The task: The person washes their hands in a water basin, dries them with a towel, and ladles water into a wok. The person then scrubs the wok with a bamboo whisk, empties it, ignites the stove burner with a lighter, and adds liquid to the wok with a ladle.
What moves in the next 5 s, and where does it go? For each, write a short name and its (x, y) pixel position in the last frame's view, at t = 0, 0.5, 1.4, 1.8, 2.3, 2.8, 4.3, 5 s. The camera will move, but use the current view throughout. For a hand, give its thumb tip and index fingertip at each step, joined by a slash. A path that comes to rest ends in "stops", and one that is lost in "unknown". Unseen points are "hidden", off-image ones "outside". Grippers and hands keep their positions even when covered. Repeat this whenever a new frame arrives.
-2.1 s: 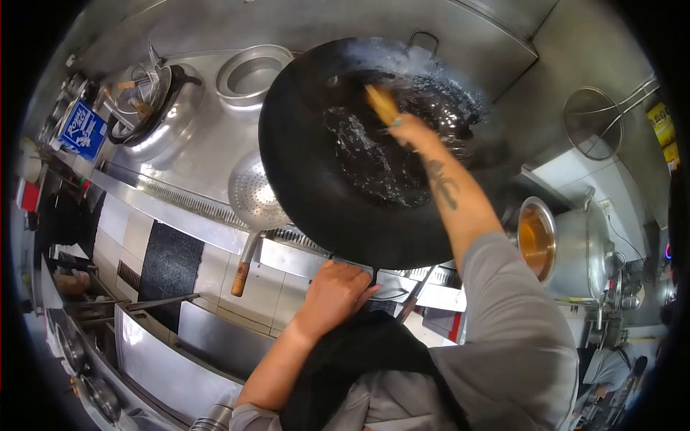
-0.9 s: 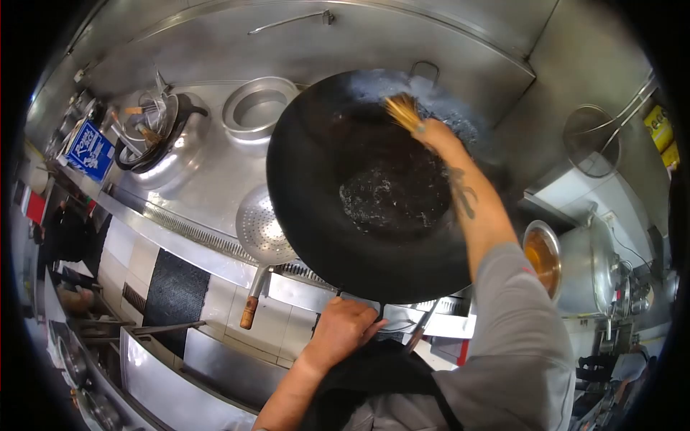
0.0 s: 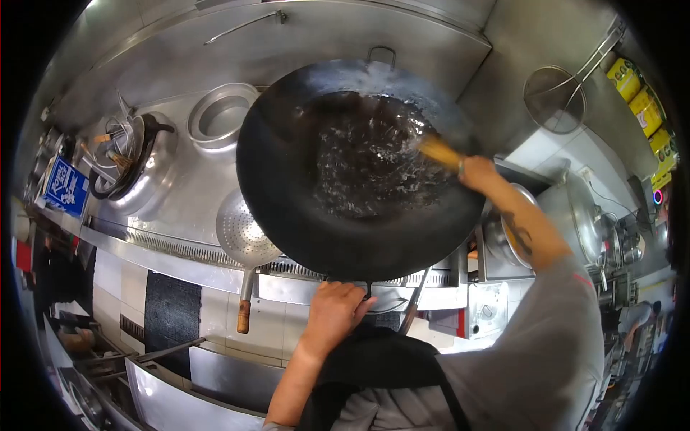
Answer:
large black wok: (360, 170) (359, 169) (357, 169) (359, 167) (349, 167) (344, 166) (364, 168) (363, 170)
bamboo whisk: (445, 156) (348, 128) (405, 166) (356, 123) (365, 168) (355, 125) (331, 118) (385, 182)
left hand: (372, 300)/(359, 301) (365, 300)/(353, 300) (366, 300)/(354, 298) (345, 291)/(332, 288) (345, 293)/(332, 288) (340, 289)/(329, 286) (372, 305)/(362, 303) (364, 302)/(353, 299)
right hand: (454, 177)/(457, 170) (357, 153)/(363, 152) (417, 190)/(419, 177) (361, 147)/(367, 146) (383, 182)/(382, 173) (361, 150)/(362, 146) (345, 143)/(348, 137) (404, 194)/(407, 186)

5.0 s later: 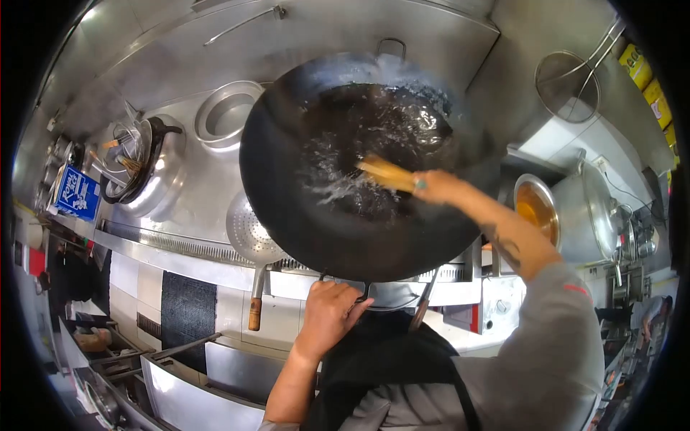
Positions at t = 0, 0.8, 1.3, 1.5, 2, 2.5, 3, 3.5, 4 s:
large black wok: (367, 167) (374, 172) (383, 176) (379, 174) (366, 171) (380, 174) (412, 158) (456, 137) (464, 128)
bamboo whisk: (394, 176) (369, 226) (449, 215) (487, 194) (466, 231) (487, 212) (488, 214) (506, 203) (516, 193)
left hand: (370, 303)/(358, 300) (322, 294)/(311, 284) (262, 268)/(279, 262) (246, 244)/(257, 249) (174, 107)/(183, 121) (214, 223)/(224, 236) (233, 136)/(242, 159) outside outside
right hand: (414, 188)/(416, 180) (414, 233)/(403, 218) (474, 234)/(474, 222) (501, 223)/(505, 206) (465, 273)/(475, 253) (483, 253)/(492, 235) (480, 253)/(488, 235) (497, 238)/(503, 221) (506, 226)/(509, 210)

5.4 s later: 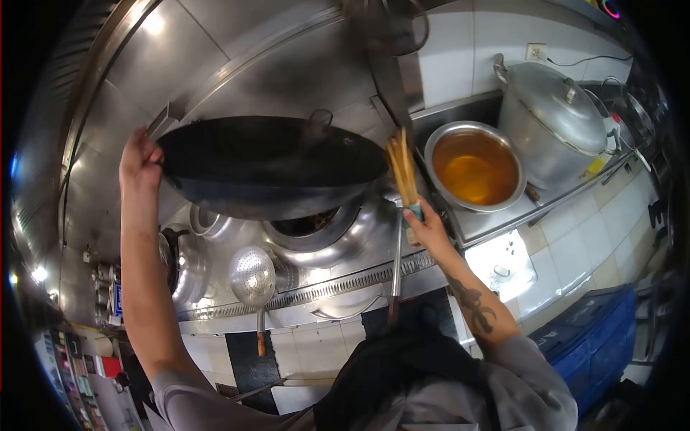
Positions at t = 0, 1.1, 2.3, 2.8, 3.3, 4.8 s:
large black wok: (272, 167) (254, 232) hidden (252, 273) stops
bamboo whisk: (406, 178) (389, 260) hidden hidden hidden (387, 266)
left hand: (144, 125)/(139, 140) (252, 312)/(258, 306) unknown
right hand: (406, 213)/(411, 196) (384, 285)/(392, 262) (323, 402)/(307, 401) outside outside (462, 341)/(449, 318)

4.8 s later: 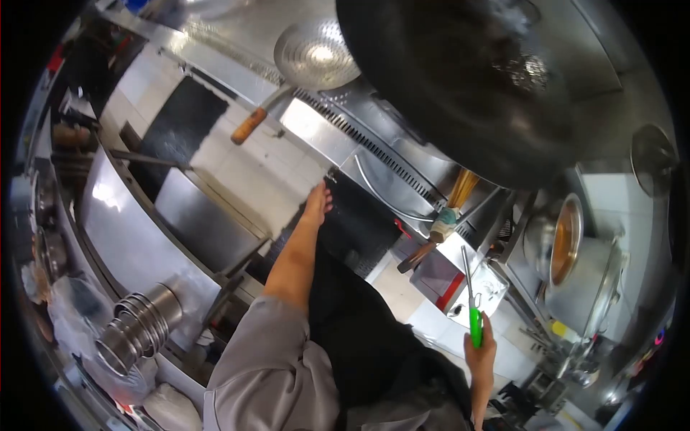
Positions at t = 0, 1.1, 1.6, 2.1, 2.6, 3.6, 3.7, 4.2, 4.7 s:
large black wok: (464, 75) (464, 75) (464, 75) (464, 75) (464, 75) (547, 11) (551, 11) (545, 1) outside
green long-nozzle lighter: (473, 310) (472, 308) (474, 312) (475, 313) (497, 292) (507, 131) (491, 112) (468, 100) (468, 99)
left hand: (323, 181)/(328, 186) (327, 174)/(338, 174) (326, 174)/(340, 175) (325, 174)/(340, 179) (425, 159)/(434, 136) unknown
right hand: (471, 336)/(486, 312) (466, 335)/(481, 314) (466, 339)/(482, 319) (467, 339)/(484, 320) (481, 319)/(499, 300) (515, 153)/(514, 138) (502, 127)/(497, 120) (480, 109)/(478, 108) (478, 111)/(475, 109)

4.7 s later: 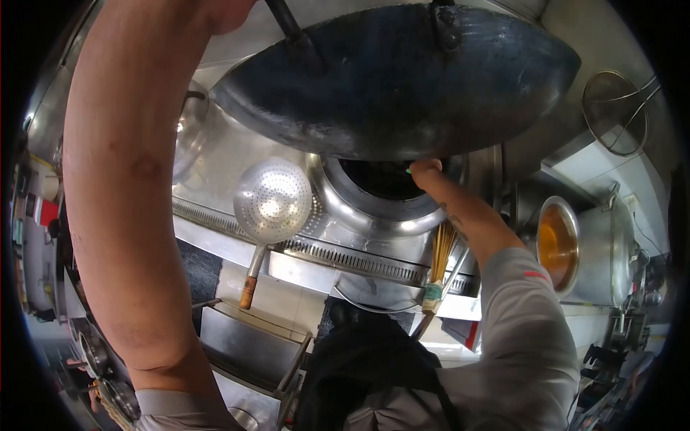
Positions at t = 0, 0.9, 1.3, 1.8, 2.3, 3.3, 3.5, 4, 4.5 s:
large black wok: (394, 83) (383, 93) (387, 99) (349, 104) (358, 144) (360, 172) (360, 172) (340, 179) (323, 175)
green long-nozzle lighter: (410, 170) (412, 170) (404, 173) (518, 279) (485, 244) (365, 279) (348, 282) (339, 253) (299, 188)
left hand: outside outside (463, 1)/outside (422, 170)/(391, 148) (392, 295)/(380, 281) (355, 324)/(345, 304) (313, 323)/(306, 310) (334, 312)/(336, 312) (326, 295)/(335, 293)
right hand: (423, 178)/(420, 176) (423, 176)/(421, 174) (415, 177)/(415, 176) (509, 304)/(520, 284) (450, 298)/(464, 266) (372, 307)/(378, 287) (354, 308)/(360, 286) (352, 296)/(349, 259) (340, 248)/(321, 194)

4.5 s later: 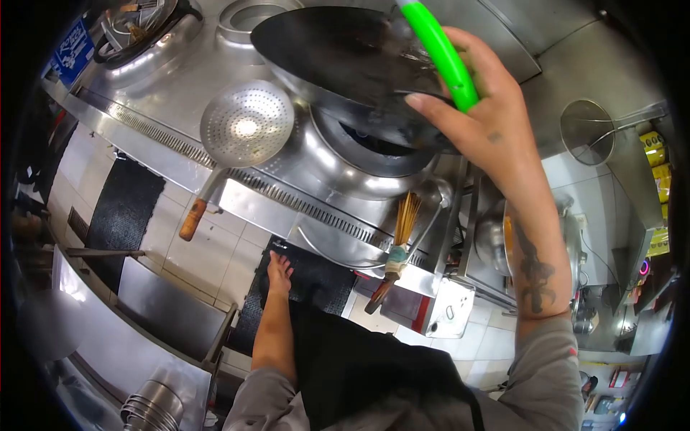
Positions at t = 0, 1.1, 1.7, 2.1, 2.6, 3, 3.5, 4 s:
large black wok: (356, 75) (371, 81) (367, 76) (376, 90) (357, 89) stops
green long-nozzle lighter: (420, 22) (426, 46) (410, 33) (411, 57) (432, 91) (434, 97) stops
right hand: (417, 99)/(436, 36) (429, 108)/(441, 40) (419, 100)/(427, 36) (403, 107)/(409, 50) (409, 111)/(411, 55) (407, 116)/(408, 61) (413, 116)/(410, 60) (412, 120)/(408, 68)

